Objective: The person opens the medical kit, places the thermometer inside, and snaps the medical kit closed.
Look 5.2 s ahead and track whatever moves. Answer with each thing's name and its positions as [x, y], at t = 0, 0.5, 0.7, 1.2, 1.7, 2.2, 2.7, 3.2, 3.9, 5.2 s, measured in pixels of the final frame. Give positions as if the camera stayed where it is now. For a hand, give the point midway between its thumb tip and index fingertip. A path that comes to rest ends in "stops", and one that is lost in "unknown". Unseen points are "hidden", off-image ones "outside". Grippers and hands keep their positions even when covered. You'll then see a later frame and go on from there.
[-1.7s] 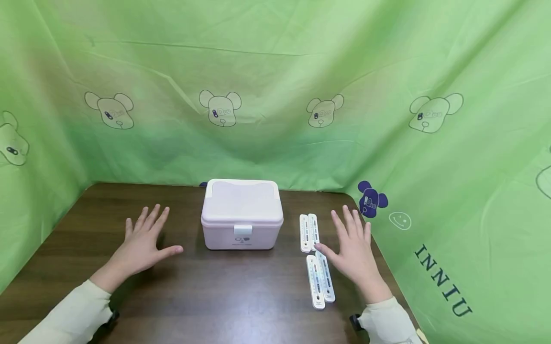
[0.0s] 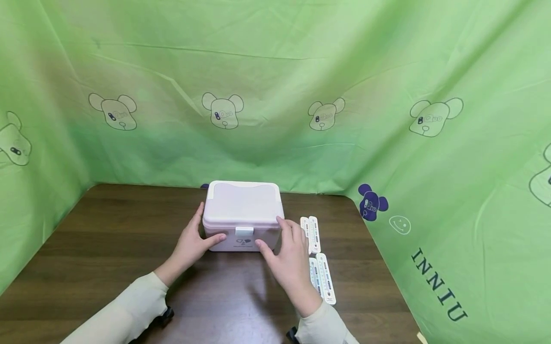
right hand: [282, 230] [264, 237] [261, 237] [258, 235] [255, 233] [256, 231] [258, 231] [261, 233] [264, 232] [270, 240]

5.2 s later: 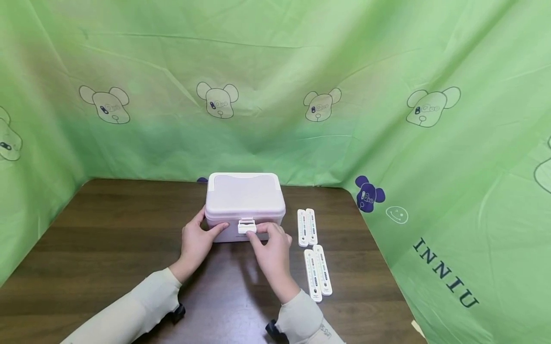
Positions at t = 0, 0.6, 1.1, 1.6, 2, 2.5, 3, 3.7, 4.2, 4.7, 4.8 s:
left hand: [234, 213] [233, 214] [232, 213] [232, 213] [232, 213] [230, 210] [229, 207] [228, 207] [226, 202] [226, 178] [226, 172]
right hand: [265, 231] [265, 235] [285, 237] [324, 239] [339, 249] [330, 240] [310, 223] [296, 211] [299, 205] [302, 179] [302, 172]

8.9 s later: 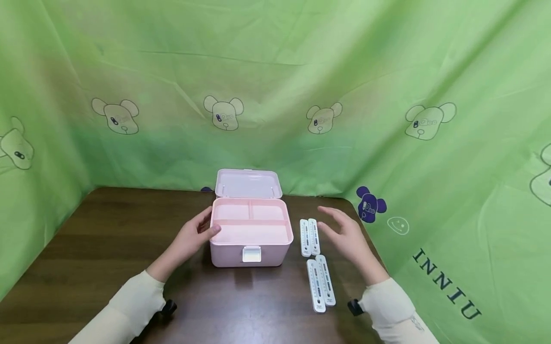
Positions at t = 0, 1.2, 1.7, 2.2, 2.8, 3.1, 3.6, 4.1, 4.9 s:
thermometer in white case: [325, 280] [325, 280] [326, 279] [326, 276] [339, 270] [344, 253] [335, 219] [311, 203] [269, 215]
left hand: [231, 216] [234, 231] stops
right hand: [333, 215] [343, 292] [339, 292] [343, 295] [365, 284] [370, 265] [363, 230] [343, 208] [302, 212]

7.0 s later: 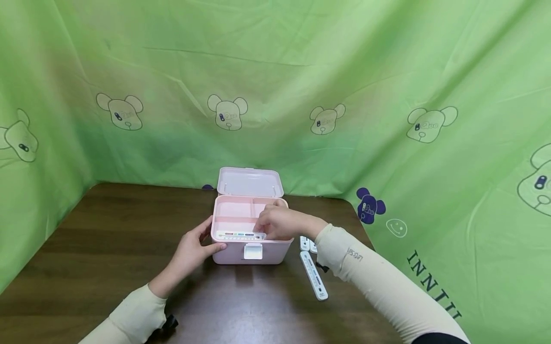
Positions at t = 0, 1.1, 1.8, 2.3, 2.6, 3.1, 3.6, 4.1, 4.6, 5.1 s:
thermometer in white case: [314, 275] [314, 275] [314, 275] [314, 275] [314, 275] [315, 275] [314, 272] [311, 269] [321, 260] [327, 240]
right hand: [275, 236] [315, 218] [342, 259] [337, 281] [334, 285] [333, 290] [334, 289] [337, 283] [348, 272] [356, 250]

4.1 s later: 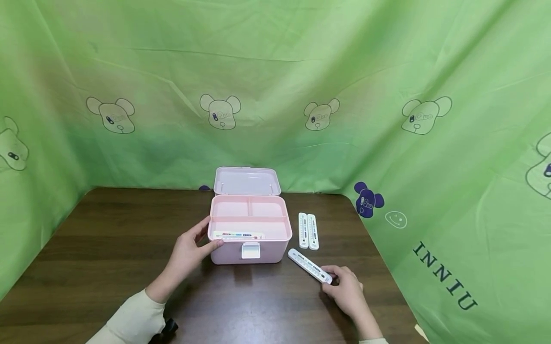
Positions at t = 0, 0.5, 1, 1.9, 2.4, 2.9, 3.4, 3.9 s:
thermometer in white case: [310, 267] [320, 257] [326, 236] [304, 211] [286, 213] [270, 216] [257, 219] [247, 222]
right hand: [337, 279] [347, 267] [355, 245] [336, 211] [316, 208] [300, 211] [290, 215] [282, 218]

